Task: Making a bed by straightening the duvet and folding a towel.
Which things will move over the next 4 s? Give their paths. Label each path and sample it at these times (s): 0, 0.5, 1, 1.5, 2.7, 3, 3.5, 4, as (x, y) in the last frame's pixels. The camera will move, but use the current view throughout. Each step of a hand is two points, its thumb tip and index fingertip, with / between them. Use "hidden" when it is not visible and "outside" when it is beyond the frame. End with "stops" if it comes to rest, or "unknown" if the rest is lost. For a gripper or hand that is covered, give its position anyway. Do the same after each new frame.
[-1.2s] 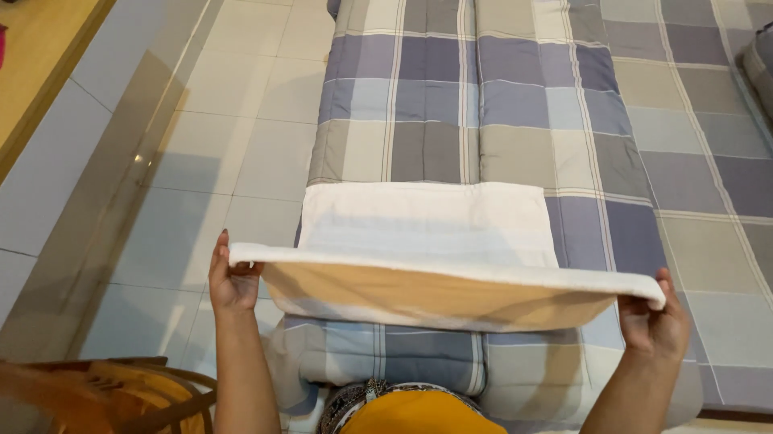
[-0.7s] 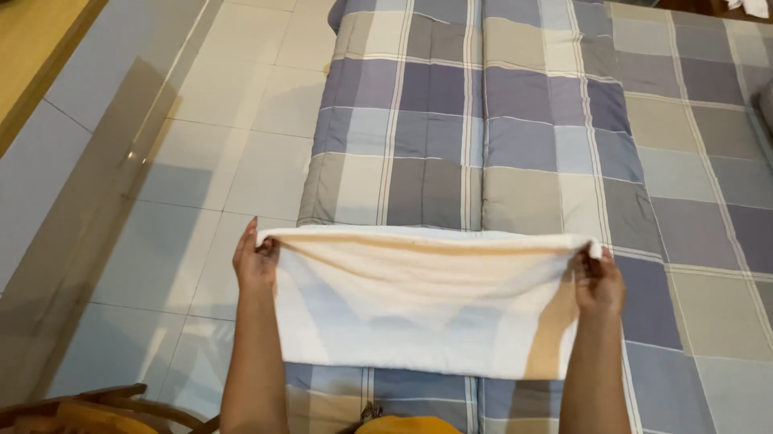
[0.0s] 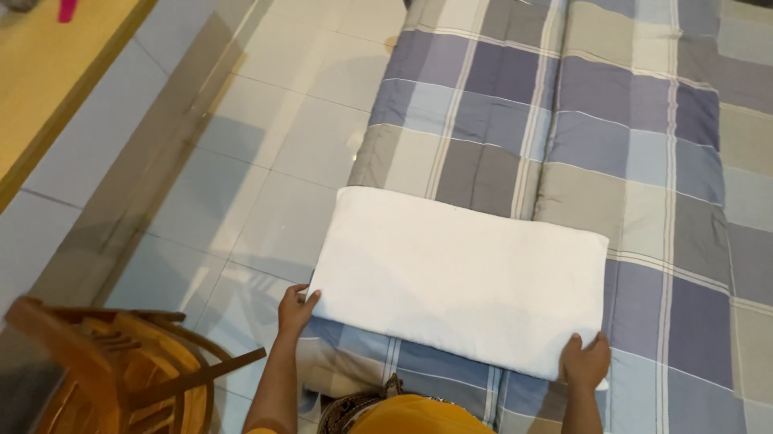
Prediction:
white towel: (461, 280) (461, 276) (507, 276) (506, 288) (450, 285) (513, 137) (473, 206) (451, 246)
left hand: (320, 292)/(304, 285) (334, 296)/(335, 302) (440, 237)/(452, 221) (450, 238)/(517, 212) (387, 204)/(389, 196) (427, 76)/(423, 52) (390, 258)/(393, 258) (367, 319)/(379, 317)
right hand: (576, 334)/(602, 331) (570, 348)/(598, 344) (584, 336)/(603, 326) (635, 340)/(638, 262) (572, 242)/(573, 238) (711, 107)/(708, 84) (546, 286)/(553, 270) (502, 341)/(510, 332)

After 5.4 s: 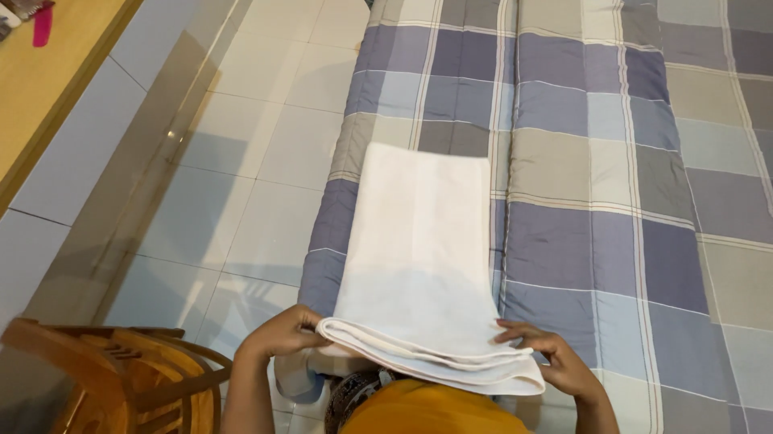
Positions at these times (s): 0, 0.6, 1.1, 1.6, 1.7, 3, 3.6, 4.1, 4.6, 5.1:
white towel: (423, 271) (422, 242) (417, 241) (415, 242) (415, 242) (399, 275) (404, 300) (474, 197) (646, 110) (630, 147)
left hand: (332, 334)/(338, 331) (358, 276)/(361, 269) (373, 294)/(351, 261) (351, 313)/(377, 284) (346, 313)/(368, 280) (342, 282)/(315, 276) (346, 289)/(338, 284) (370, 239)/(390, 238) (438, 255)/(451, 255) (458, 251)/(467, 253)
right hand: (513, 363)/(504, 357) (482, 288)/(481, 282) (459, 300)/(486, 275) (465, 337)/(454, 300) (471, 332)/(457, 298) (458, 278)/(477, 269) (460, 297)/(451, 309) (515, 208)/(505, 204) (646, 164)/(635, 155) (637, 189)/(644, 187)

